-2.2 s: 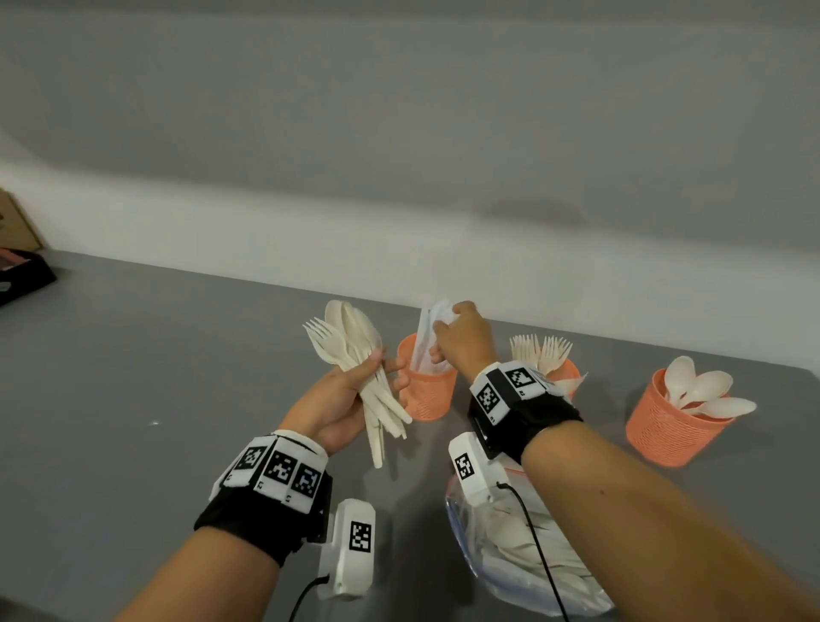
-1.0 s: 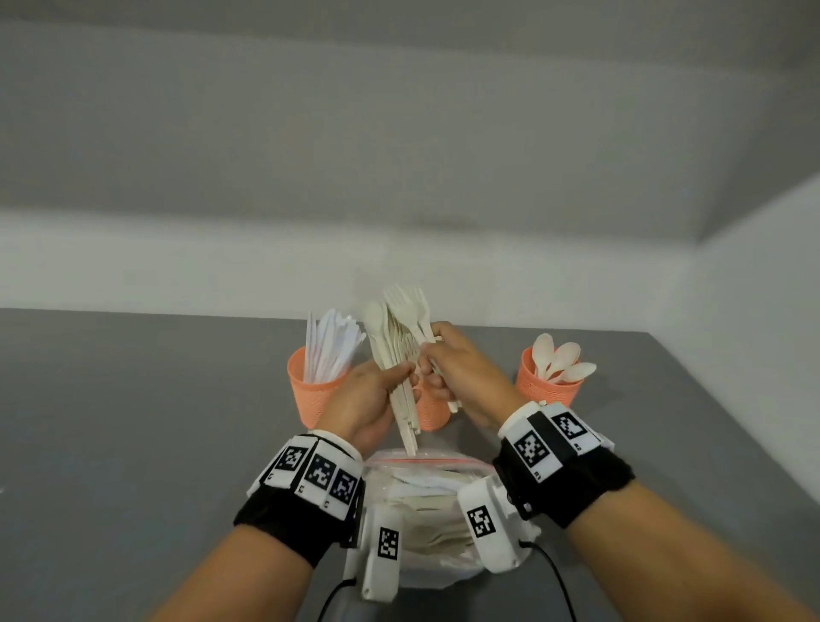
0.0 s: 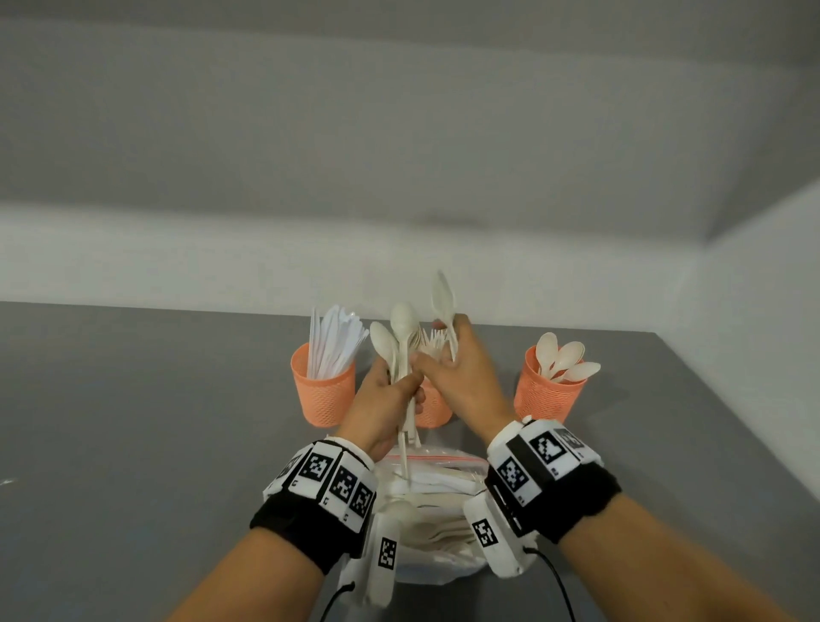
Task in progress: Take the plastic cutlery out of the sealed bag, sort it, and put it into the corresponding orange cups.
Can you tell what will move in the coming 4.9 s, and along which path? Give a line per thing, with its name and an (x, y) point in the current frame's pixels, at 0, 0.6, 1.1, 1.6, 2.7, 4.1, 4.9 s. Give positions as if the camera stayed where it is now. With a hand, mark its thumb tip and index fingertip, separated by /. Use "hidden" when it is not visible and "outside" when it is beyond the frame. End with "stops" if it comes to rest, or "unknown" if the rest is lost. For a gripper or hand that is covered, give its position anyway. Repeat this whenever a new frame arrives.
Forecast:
clear zip bag: (430, 516) (430, 516) (430, 516) (430, 516) (430, 516) (424, 524) (412, 501)
bunch of cream plastic spoons and forks: (402, 369) (384, 358) (378, 354) (374, 361) (517, 373) (581, 362) hidden
cream plastic spoon: (447, 314) (438, 325) (460, 311) (461, 300) hidden hidden hidden
left hand: (425, 375)/(425, 348) (388, 336)/(414, 345) (384, 341)/(394, 340) (387, 352)/(393, 337) (517, 375)/(539, 376) (429, 473)/(416, 485) (358, 539)/(373, 450)
right hand: (413, 352)/(426, 329) (419, 333)/(412, 338) (448, 309)/(444, 315) (446, 297)/(439, 293) (482, 351)/(476, 355) (460, 464)/(451, 470) (442, 535)/(418, 466)

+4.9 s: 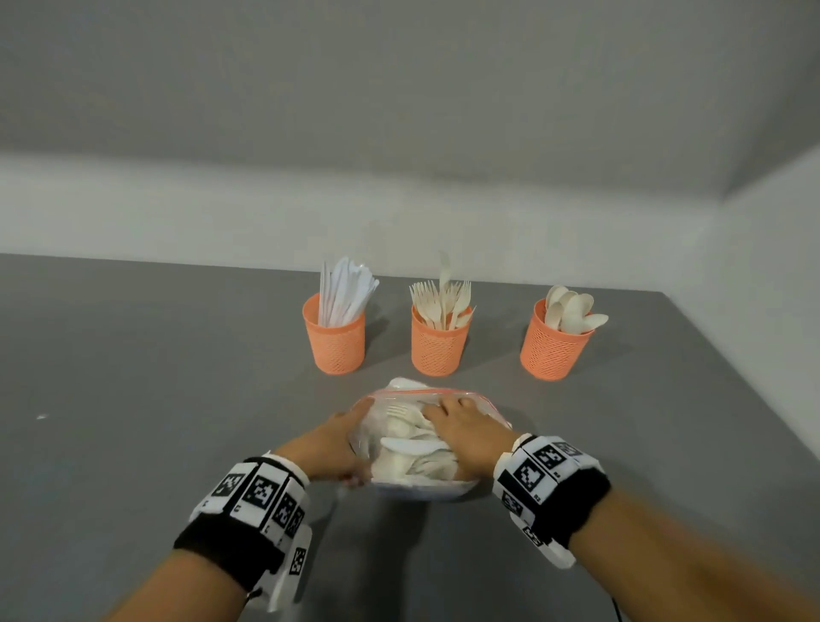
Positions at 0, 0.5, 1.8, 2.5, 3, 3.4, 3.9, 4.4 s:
clear zip bag: (418, 442) (410, 424) (408, 432) (415, 448) stops
bunch of mixed plastic cutlery, mostly spoons: hidden (416, 412) (441, 366) (452, 337) (430, 365) (402, 344) (394, 329) (397, 334)
left hand: (368, 471)/(382, 393) (359, 426)/(368, 378) (345, 430)/(358, 397) (471, 366)/(469, 325) (454, 358)/(465, 342) (424, 321)/(427, 341) (418, 306)/(427, 314) (414, 322)/(429, 316)
right hand: (447, 471)/(424, 410) (429, 443)/(428, 416) (427, 401)/(426, 375) (422, 320)/(420, 317) (435, 296)/(393, 359) (413, 317)/(388, 377) (404, 326)/(407, 362) (406, 326)/(415, 337)

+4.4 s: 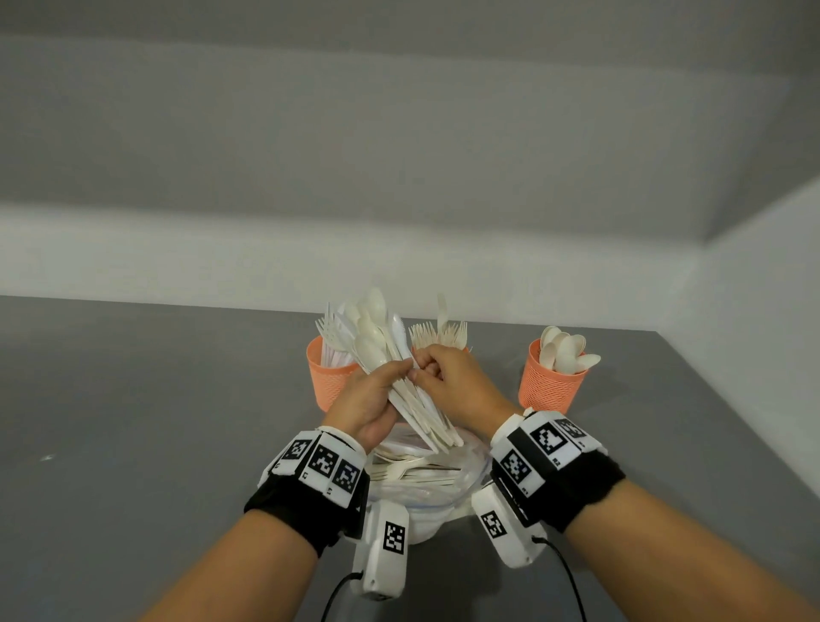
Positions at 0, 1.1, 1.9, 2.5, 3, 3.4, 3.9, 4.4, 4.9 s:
bunch of mixed plastic cutlery, mostly spoons: (397, 375) (377, 372) (283, 360) (263, 357) (309, 363) (332, 359) (313, 354) (278, 354) (272, 352)
few white plastic knives: hidden (397, 348) (394, 284) (330, 334) hidden hidden hidden hidden hidden
white plastic knife: hidden hidden hidden hidden hidden (327, 345) (337, 320) (339, 310) hidden
left hand: (413, 362)/(427, 357) (394, 348)/(411, 343) (304, 343)/(304, 348) (292, 345)/(292, 352) (333, 365)/(342, 342) (361, 374)/(354, 350) (334, 332)/(348, 340) (296, 342)/(305, 340) (288, 338)/(292, 338)
right hand: (405, 366)/(414, 377) (403, 373)/(399, 375) (384, 305)/(376, 295) (343, 314)/(333, 308) (288, 337)/(297, 344) (317, 332)/(332, 337) (337, 290)/(330, 288) (344, 294)/(343, 290) (316, 341)/(318, 336)

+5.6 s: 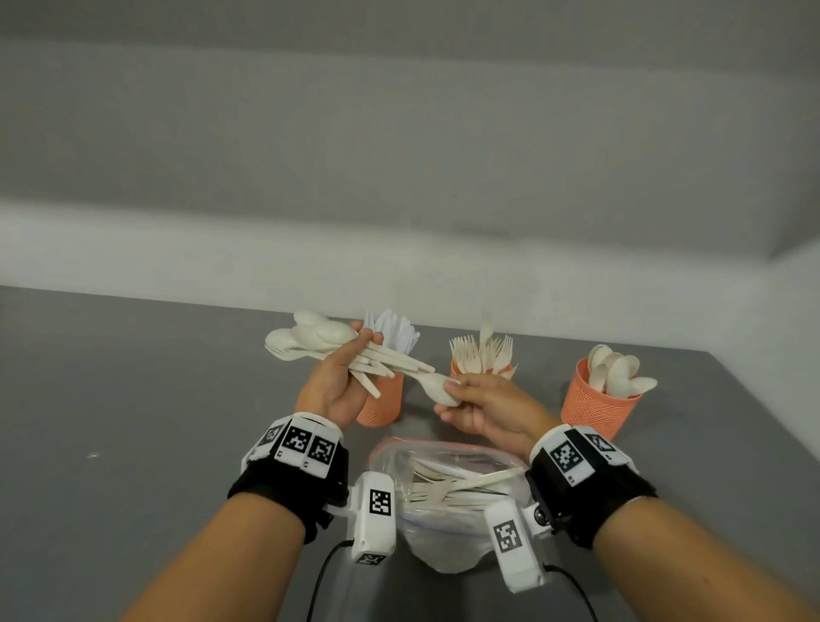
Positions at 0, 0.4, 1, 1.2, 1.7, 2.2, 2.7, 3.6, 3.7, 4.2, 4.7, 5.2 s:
bunch of mixed plastic cutlery, mostly spoons: (348, 351) (356, 357) (434, 375) (442, 377) (461, 378) (470, 373) (492, 377) (541, 369) (531, 381) (545, 397) (534, 379) (574, 367)
cream plastic fork: hidden hidden hidden hidden hidden hidden hidden (466, 419) (479, 407) (489, 417) (500, 464) (500, 464)
pair of cream plastic forks: hidden hidden hidden hidden hidden hidden hidden (423, 349) (428, 340) (424, 343) (457, 344) (456, 305)
left hand: (369, 333)/(364, 326) (365, 337)/(368, 336) (455, 389)/(467, 370) (467, 390)/(482, 377) (482, 388)/(490, 401) (501, 400)/(498, 411) (508, 390)/(517, 423) (449, 339)/(460, 334) (452, 330)/(464, 325) (432, 316)/(453, 323) (467, 323)/(490, 347) (465, 316)/(479, 311)
right hand: (444, 384)/(436, 389) (502, 330)/(500, 332) (433, 358)/(436, 352) (456, 340)/(451, 350) (444, 355)/(449, 371) (476, 315)/(451, 340) (469, 354)/(466, 353) (508, 349)/(506, 354) (495, 366)/(497, 369) (507, 389)/(511, 378) (498, 364)/(507, 354) (539, 340)/(549, 343)

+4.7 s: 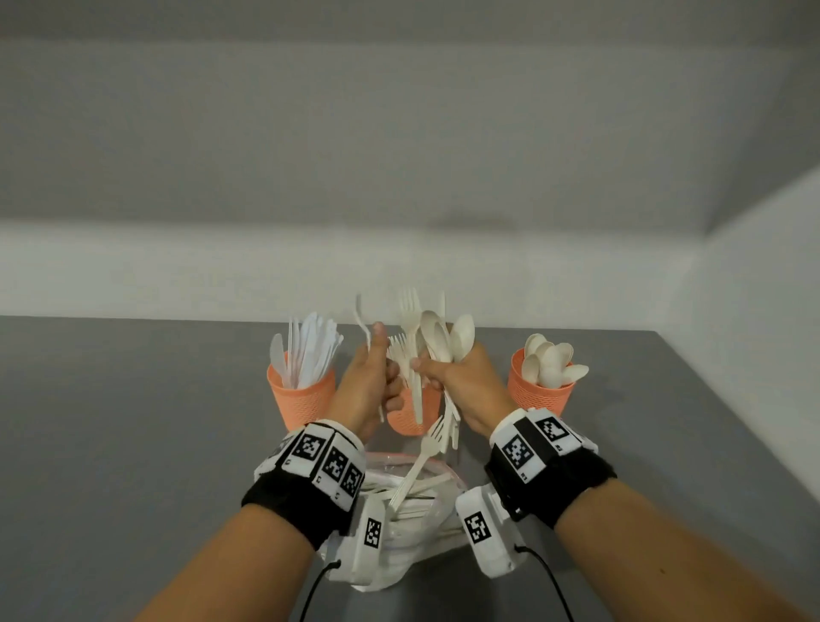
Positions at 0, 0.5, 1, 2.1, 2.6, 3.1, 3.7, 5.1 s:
bunch of mixed plastic cutlery, mostly spoons: (448, 375) (488, 359) (519, 367) (496, 376) (493, 380) hidden hidden (563, 361)
cream plastic fork: (418, 467) (418, 467) (418, 467) (410, 365) (409, 356) hidden hidden hidden
pair of cream plastic forks: (369, 344) (370, 302) (416, 351) hidden hidden hidden hidden hidden
left hand: (377, 321)/(406, 344) (382, 313)/(394, 307) (419, 328)/(396, 299) (409, 334)/(404, 343) (404, 363)/(400, 345) unknown
right hand: (411, 361)/(420, 350) (453, 333)/(463, 336) (488, 340)/(498, 349) (468, 351)/(482, 368) (459, 364)/(467, 366) unknown

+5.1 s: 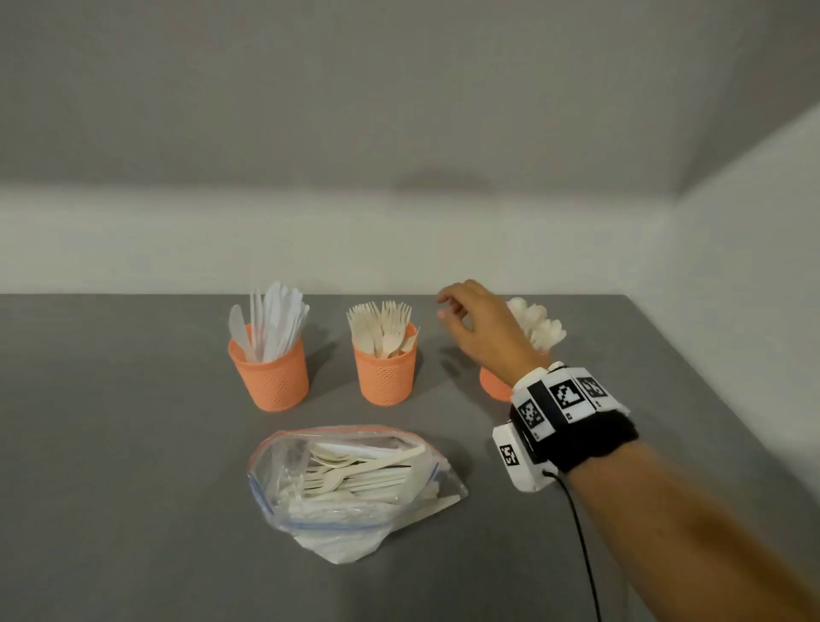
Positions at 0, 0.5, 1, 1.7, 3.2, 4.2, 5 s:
clear zip bag: (354, 491) (320, 510) (324, 488) (313, 496) (303, 503) stops
bunch of mixed plastic cutlery, mostly forks: hidden hidden (357, 477) (354, 461) (341, 392) (271, 387) (248, 385)

